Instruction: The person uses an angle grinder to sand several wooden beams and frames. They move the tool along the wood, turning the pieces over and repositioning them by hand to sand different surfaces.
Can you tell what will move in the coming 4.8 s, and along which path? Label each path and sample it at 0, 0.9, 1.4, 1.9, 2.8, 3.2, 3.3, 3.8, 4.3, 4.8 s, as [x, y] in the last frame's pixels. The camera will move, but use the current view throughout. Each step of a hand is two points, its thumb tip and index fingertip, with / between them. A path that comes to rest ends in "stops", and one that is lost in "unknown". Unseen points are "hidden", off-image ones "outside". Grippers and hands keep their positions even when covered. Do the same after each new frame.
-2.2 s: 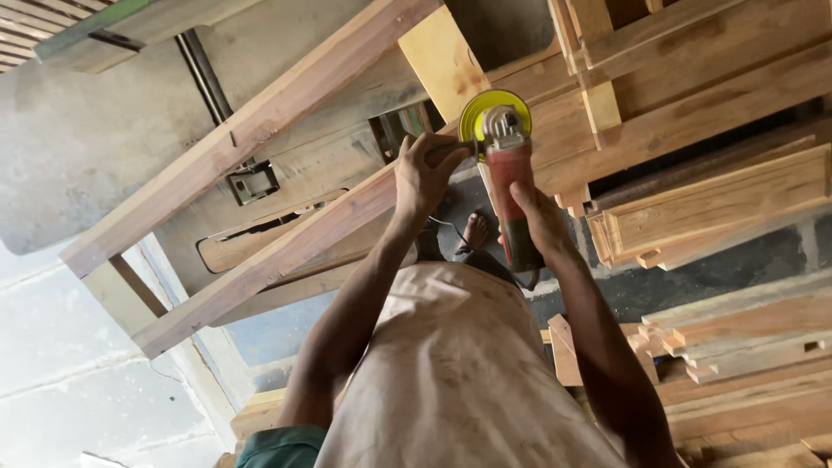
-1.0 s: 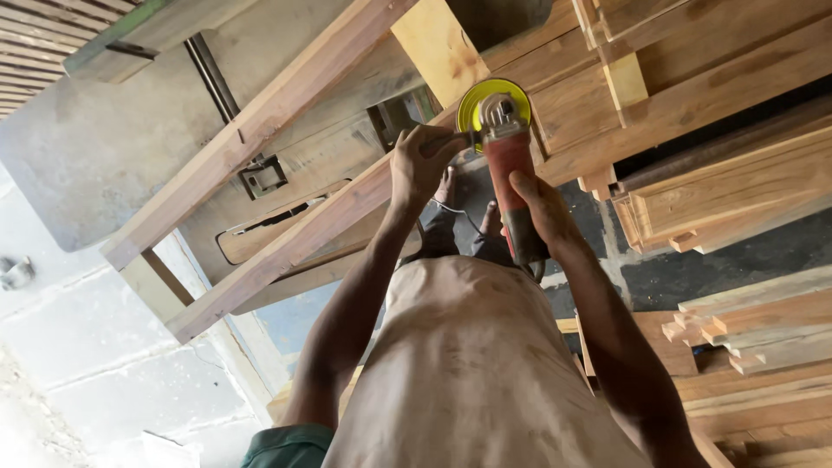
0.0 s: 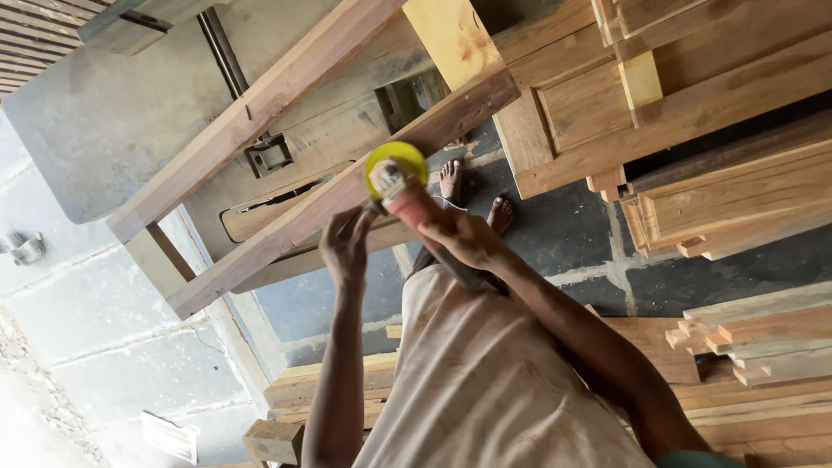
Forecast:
red angle grinder with yellow disc: [419, 212] [426, 213] [531, 145] [446, 202] [510, 174] [441, 210] [427, 215] [332, 252] [347, 237] [412, 208]
left hand: [371, 216]/[363, 209] [381, 212]/[370, 207] [480, 124]/[468, 115] [397, 192]/[384, 184] [462, 149]/[454, 140] [391, 201]/[380, 195] [379, 210]/[369, 204] [296, 280]/[292, 275] [313, 266]/[302, 263] [372, 227]/[361, 220]
right hand: [428, 229]/[438, 236] [435, 225]/[437, 224] [538, 162]/[526, 182] [452, 214]/[452, 236] [515, 187]/[504, 203] [445, 223]/[446, 237] [433, 229]/[434, 240] [339, 267]/[365, 260] [355, 241]/[383, 240] [423, 207]/[447, 225]

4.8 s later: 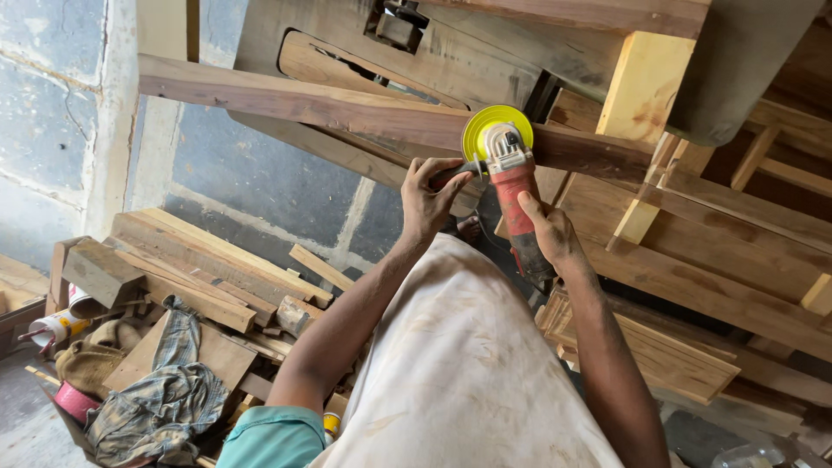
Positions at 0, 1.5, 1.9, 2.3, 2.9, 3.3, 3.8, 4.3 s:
red angle grinder with yellow disc: [512, 189] [714, 111] [674, 183] [659, 234] [714, 86] [671, 152] [652, 206] [671, 206]
left hand: [468, 177]/[457, 162] [701, 67]/[684, 46] [661, 143]/[646, 125] [650, 193]/[639, 174] [682, 48]/[668, 34] [647, 115]/[631, 101] [629, 172]/[617, 156] [653, 169]/[642, 153]
right hand: [526, 196]/[514, 223] [732, 113]/[677, 148] [684, 192]/[640, 217] [666, 244]/[624, 259] [724, 96]/[689, 125] [676, 169]/[643, 191] [653, 223]/[626, 239] [676, 219]/[636, 238]

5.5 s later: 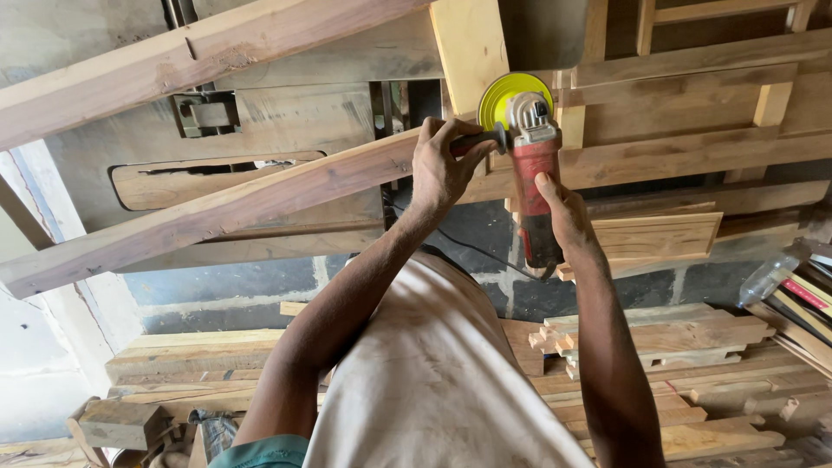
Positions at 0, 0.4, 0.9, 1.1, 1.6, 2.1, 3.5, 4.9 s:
red angle grinder with yellow disc: [533, 168] [543, 187] outside [507, 41] [512, 145] [528, 184] [507, 67] [498, 127]
left hand: [492, 146]/[475, 131] [502, 156]/[487, 139] outside [453, 17]/[435, 4] [466, 134]/[450, 120] [486, 171]/[471, 155] [450, 47]/[433, 33] [458, 65]/[449, 42]
right hand: [542, 175]/[525, 194] [551, 194]/[535, 208] [527, 2]/[517, 37] [524, 48]/[511, 76] [527, 155]/[514, 179] [541, 194]/[524, 211] [525, 69]/[515, 98] [496, 163]/[477, 157]

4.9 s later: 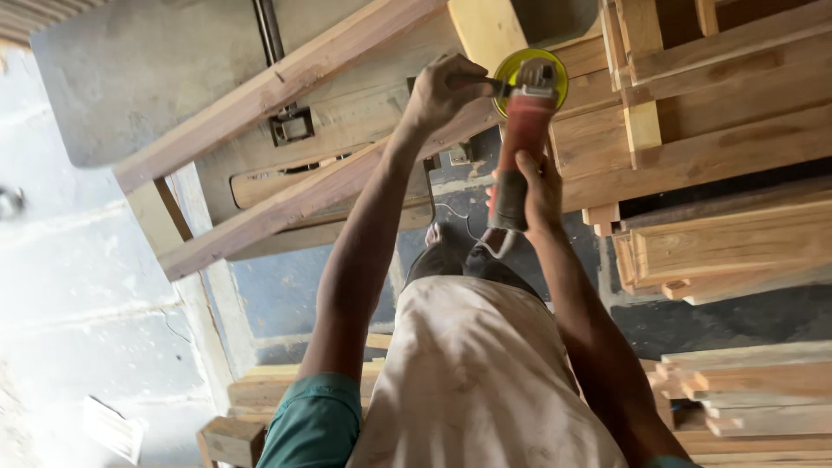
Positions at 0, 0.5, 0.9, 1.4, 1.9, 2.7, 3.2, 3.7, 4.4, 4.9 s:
red angle grinder with yellow disc: [525, 131] [473, 140] [461, 155] [447, 166] [417, 177] [365, 191] [357, 206] [332, 243] [251, 279] [325, 231]
left hand: [485, 90]/[479, 77] [455, 88]/[450, 73] [452, 105]/[448, 90] [439, 116]/[435, 102] [407, 134]/[399, 120] [350, 147]/[343, 134] [335, 167]/[328, 157] [286, 262]/[288, 256] [244, 320]/[263, 324] [310, 269]/[328, 280]
right hand: [522, 156]/[513, 160] [464, 153]/[460, 160] [450, 168]/[444, 171] [436, 179]/[429, 181] [406, 193]/[400, 197] [351, 207]/[352, 208] [344, 225]/[349, 225] [340, 262]/[356, 253] [244, 286]/[283, 274] [317, 234]/[361, 232]

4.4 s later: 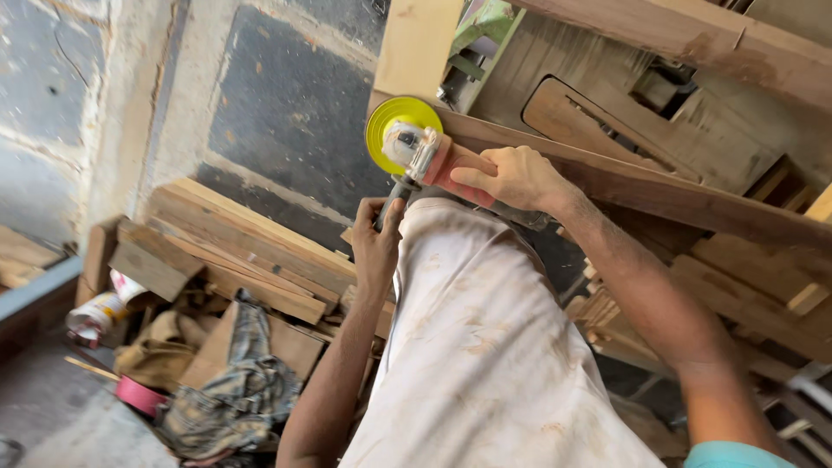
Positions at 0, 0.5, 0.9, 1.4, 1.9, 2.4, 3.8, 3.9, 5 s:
red angle grinder with yellow disc: [445, 161] [582, 189] [620, 204] [711, 205] [588, 193] [563, 205] [724, 227] [739, 229] outside
long rectangular wooden frame: [630, 110] [630, 110] [630, 110] [630, 110] [630, 110] [630, 110] [630, 110] [630, 110] [670, 66]
left hand: [402, 201]/[398, 211] [535, 211]/[516, 223] [580, 227]/[557, 239] [663, 215]/[627, 221] [549, 225]/[525, 217] [526, 239]/[506, 240] [684, 250]/[648, 247] [697, 250]/[655, 248] [696, 198]/[738, 134]
right hand: [460, 177]/[489, 187] [597, 198]/[605, 215] [639, 211]/[635, 219] [731, 206]/[717, 221] [605, 189]/[607, 206] [578, 203]/[586, 209] [743, 228]/[723, 229] [755, 232]/[738, 232] outside/[790, 320]

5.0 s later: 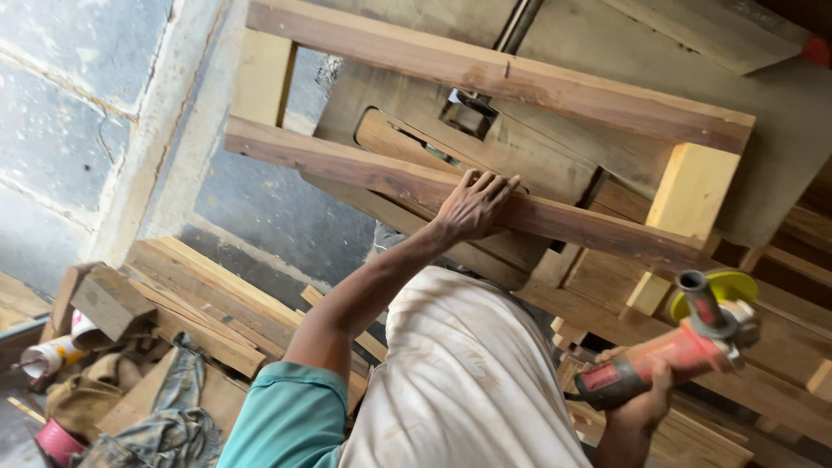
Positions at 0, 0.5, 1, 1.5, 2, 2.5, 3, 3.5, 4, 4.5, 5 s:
red angle grinder with yellow disc: [676, 351] [627, 348] [599, 336] [599, 290] [405, 110] [293, 49] [331, 81] [374, 106] [407, 127] [440, 147] [474, 168]
long rectangular wooden frame: [481, 137] [470, 174] [471, 179] [451, 182] stops
left hand: [509, 234]/[519, 180] [478, 244]/[494, 202] [525, 130]/[519, 107] [402, 106]/[412, 92] [298, 100]/[294, 71] [242, 51]/[226, 48] [292, 79]/[283, 66] [332, 94]/[325, 80] [366, 110]/[360, 95] [400, 125]/[394, 110] [436, 144]/[431, 130]
right hand: [665, 363]/[628, 350] [620, 373]/[584, 342] [579, 354]/[559, 320] [570, 302]/[555, 284] [390, 142]/[402, 148] [287, 44]/[314, 80] [333, 79]/[347, 114] [379, 106]/[385, 140] [412, 129]/[415, 160] [447, 155]/[444, 183] [481, 178]/[472, 200]

